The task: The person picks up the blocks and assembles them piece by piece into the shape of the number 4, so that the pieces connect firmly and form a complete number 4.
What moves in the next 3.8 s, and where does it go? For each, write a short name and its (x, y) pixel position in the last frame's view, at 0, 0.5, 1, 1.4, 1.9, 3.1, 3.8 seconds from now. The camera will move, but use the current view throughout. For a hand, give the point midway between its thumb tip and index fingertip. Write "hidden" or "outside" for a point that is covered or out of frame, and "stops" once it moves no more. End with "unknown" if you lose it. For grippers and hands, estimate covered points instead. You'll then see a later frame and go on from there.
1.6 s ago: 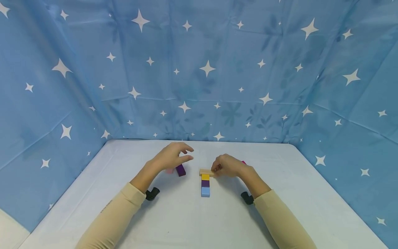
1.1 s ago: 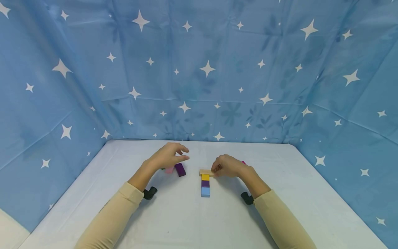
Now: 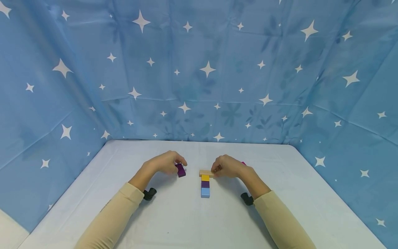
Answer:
long purple block: (180, 170) (181, 170) (182, 170) (184, 171) (186, 172) (189, 172) (191, 173)
left hand: (184, 169) (185, 172) (186, 173) (187, 173) (189, 172) (192, 172) (194, 173)

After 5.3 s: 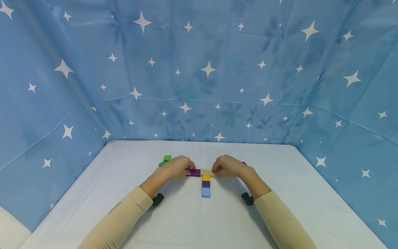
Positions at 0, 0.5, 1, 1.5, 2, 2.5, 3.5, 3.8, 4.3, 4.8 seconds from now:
left hand: (196, 173) (196, 173) (191, 165) (182, 158) (176, 161) (173, 167) (169, 169) (169, 169) (168, 169) (169, 159)

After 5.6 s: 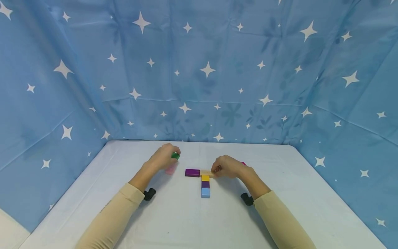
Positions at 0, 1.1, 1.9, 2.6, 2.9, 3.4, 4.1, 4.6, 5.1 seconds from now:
dark green square block: (175, 156) (181, 165) (181, 166) stops
left hand: (181, 157) (186, 167) (185, 168) (186, 168) (187, 169) (188, 169) (188, 166) (182, 158) (180, 158)

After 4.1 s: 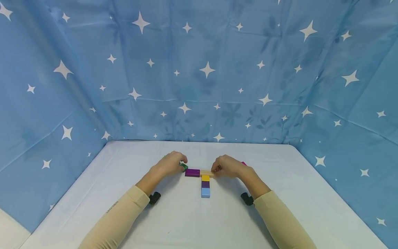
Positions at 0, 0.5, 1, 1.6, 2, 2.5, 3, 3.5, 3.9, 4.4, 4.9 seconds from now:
long light pink block: hidden (170, 168) (170, 168) (170, 168) (171, 168) (171, 168) (171, 167) (173, 166) (175, 163) (177, 160) (179, 158)
left hand: (188, 166) (182, 158) (180, 158) (177, 167) (176, 169) (176, 169) (177, 168) (177, 167) (179, 164) (181, 162) (183, 159)

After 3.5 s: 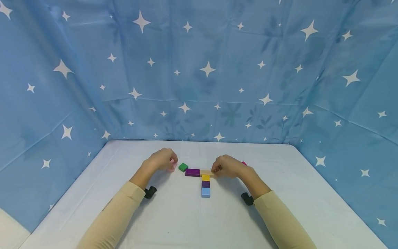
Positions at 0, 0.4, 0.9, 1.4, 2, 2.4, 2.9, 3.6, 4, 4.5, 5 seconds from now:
long light pink block: (173, 165) (175, 163) (177, 160) (179, 158) (184, 157) (186, 158) (188, 159) stops
left hand: (177, 166) (179, 164) (181, 161) (184, 159) (189, 158) (191, 159) (192, 160) stops

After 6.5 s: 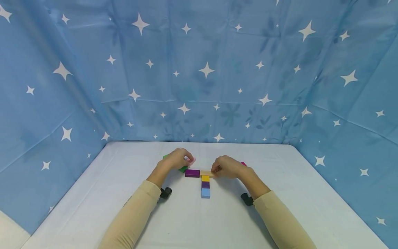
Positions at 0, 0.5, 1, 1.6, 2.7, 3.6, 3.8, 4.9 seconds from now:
left hand: (195, 163) (195, 163) (195, 162) (187, 156) (180, 156) (173, 158) stops

